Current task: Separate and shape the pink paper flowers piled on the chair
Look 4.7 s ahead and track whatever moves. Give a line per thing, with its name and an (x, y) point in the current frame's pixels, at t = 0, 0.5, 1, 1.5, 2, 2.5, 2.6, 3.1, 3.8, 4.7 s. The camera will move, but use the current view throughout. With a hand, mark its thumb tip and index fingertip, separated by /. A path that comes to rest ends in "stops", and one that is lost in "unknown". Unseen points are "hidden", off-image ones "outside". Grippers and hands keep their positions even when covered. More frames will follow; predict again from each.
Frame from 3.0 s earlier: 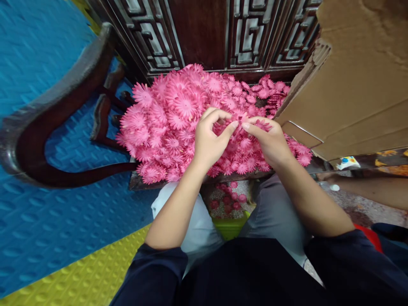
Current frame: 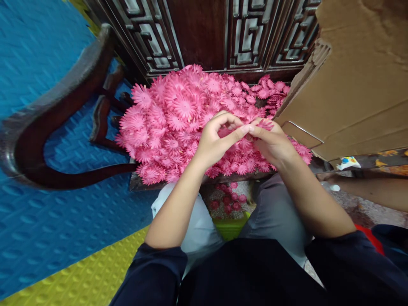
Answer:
pink paper flower: (250, 124) (243, 129) (248, 115) (247, 110) hidden hidden hidden hidden hidden hidden
layered pink paper flower: hidden hidden (262, 129) (262, 131) (264, 127) (252, 127) (251, 126) (246, 127) (239, 124) (245, 126)
left hand: (249, 127)/(241, 131) (242, 127)/(236, 130) (207, 103)/(203, 107) (213, 115)/(209, 106) (226, 121)/(222, 117) (257, 136)/(252, 131) (256, 137)/(251, 131) (248, 131)/(246, 132) (239, 123)/(237, 121) (246, 128)/(243, 126)
right hand: (246, 128)/(250, 130) (245, 128)/(248, 132) (257, 112)/(254, 118) (254, 114)/(258, 121) (263, 110)/(258, 114) (269, 104)/(237, 117) (266, 106)/(233, 119) (261, 108)/(239, 115) (237, 127)/(238, 129) (245, 126)/(245, 128)

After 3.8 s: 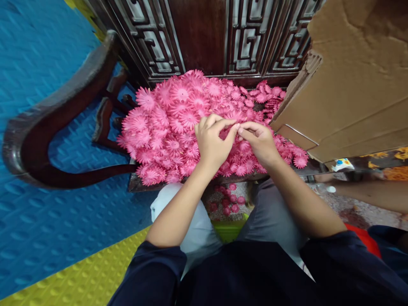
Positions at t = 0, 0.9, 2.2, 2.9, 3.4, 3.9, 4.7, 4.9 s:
layered pink paper flower: (238, 126) (244, 128) (243, 128) (241, 127) (275, 102) (239, 121) (237, 123) (237, 131)
thin pink paper flower layer: hidden hidden hidden (236, 127) (151, 101) hidden hidden hidden
left hand: (238, 125)/(236, 124) (245, 130)/(242, 128) (242, 126)/(240, 128) (230, 122)/(228, 128) (138, 95)/(148, 105) (203, 113)/(203, 115) (227, 127)/(222, 124) (240, 136)/(232, 131)
right hand: (237, 129)/(237, 131) (244, 128)/(244, 130) (242, 127)/(242, 128) (247, 121)/(247, 124) (278, 108)/(274, 110) (247, 120)/(249, 122) (244, 124)/(246, 127) (239, 131)/(239, 132)

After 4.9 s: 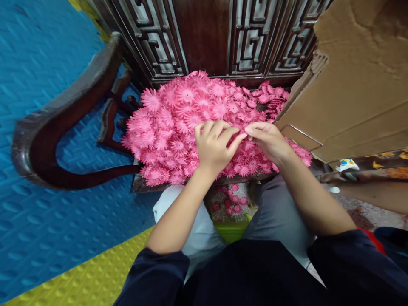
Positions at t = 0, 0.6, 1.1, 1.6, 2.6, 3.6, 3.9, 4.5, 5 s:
layered pink paper flower: (243, 131) (247, 136) (245, 133) (247, 128) (243, 124) (246, 123) (247, 124) (243, 124) (241, 127)
left hand: (246, 136)/(238, 131) (251, 139)/(246, 138) (243, 137)/(239, 141) (245, 133)/(239, 133) (234, 121)/(226, 134) (219, 117)/(218, 128) (222, 118)/(222, 128) (231, 123)/(230, 127) (244, 130)/(240, 130)
right hand: (246, 131)/(245, 132) (247, 136)/(249, 140) (248, 135)/(249, 141) (251, 130)/(253, 134) (252, 120)/(255, 131) (253, 118)/(255, 125) (254, 120)/(256, 124) (251, 121)/(252, 122) (244, 128)/(243, 128)

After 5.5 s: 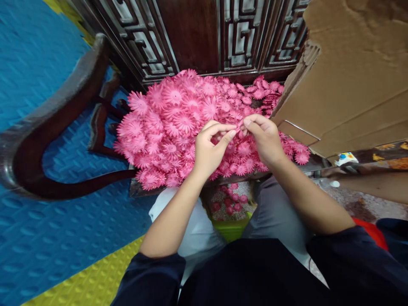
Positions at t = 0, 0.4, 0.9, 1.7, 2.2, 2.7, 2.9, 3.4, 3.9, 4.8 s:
layered pink paper flower: (240, 126) (238, 127) (237, 130) (236, 130) (231, 132) (238, 121) (237, 121) hidden hidden hidden
left hand: (236, 132)/(237, 129) (234, 131)/(238, 131) (231, 133)/(231, 134) (230, 129)/(227, 127) (230, 131)/(229, 131) (218, 129)/(211, 119) (214, 131)/(211, 123) (245, 149)/(248, 147) (237, 149)/(242, 146) (241, 149)/(246, 145)
right hand: (244, 120)/(242, 127) (244, 122)/(244, 126) (240, 126)/(242, 131) (241, 123)/(243, 128) (241, 132)/(243, 120) (241, 124)/(248, 121) (244, 121)/(248, 120) (264, 98)/(261, 97) (231, 94)/(232, 81) (243, 72)/(244, 67)

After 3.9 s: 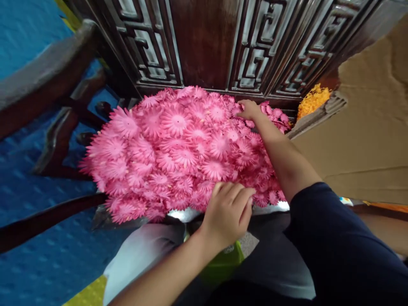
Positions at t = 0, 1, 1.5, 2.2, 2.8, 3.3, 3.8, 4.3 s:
dark pink paper flower stack: hidden (261, 90) (255, 112) (235, 187) (242, 190) (213, 189) (215, 177) (237, 183)
bunch of pink paper flowers: hidden (253, 93) (256, 115) (272, 220) (298, 269) (304, 159) (300, 166) (300, 166)
left hand: (248, 197)/(254, 192) (252, 196)/(257, 190) (263, 216)/(224, 182) (247, 200)/(232, 192) (250, 200)/(235, 188) (214, 203)/(213, 188) (218, 187)/(216, 184) (243, 204)/(234, 195)
right hand: (236, 116)/(238, 103) (254, 100)/(255, 94) unknown

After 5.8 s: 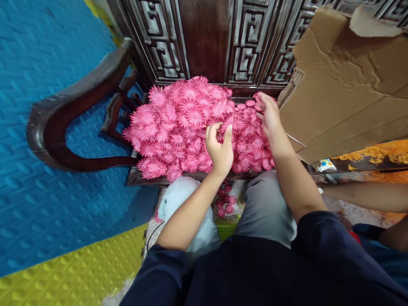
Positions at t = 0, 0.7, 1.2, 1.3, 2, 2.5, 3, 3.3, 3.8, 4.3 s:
dark pink paper flower stack: (226, 126) (218, 120) (227, 123) (228, 124) (229, 117) (229, 115) (232, 122) (231, 125) (232, 123) (260, 107)
thin pink paper flower layer: hidden hidden hidden hidden hidden hidden hidden hidden (228, 120) (178, 94)
left hand: (230, 125)/(224, 126) (220, 122)/(218, 124) (225, 131)/(230, 128) (228, 131)/(231, 127) (235, 125)/(229, 123) (231, 124)/(231, 121) (232, 124)/(231, 125) (228, 124)/(229, 127) (228, 124)/(229, 126) (176, 103)/(184, 103)

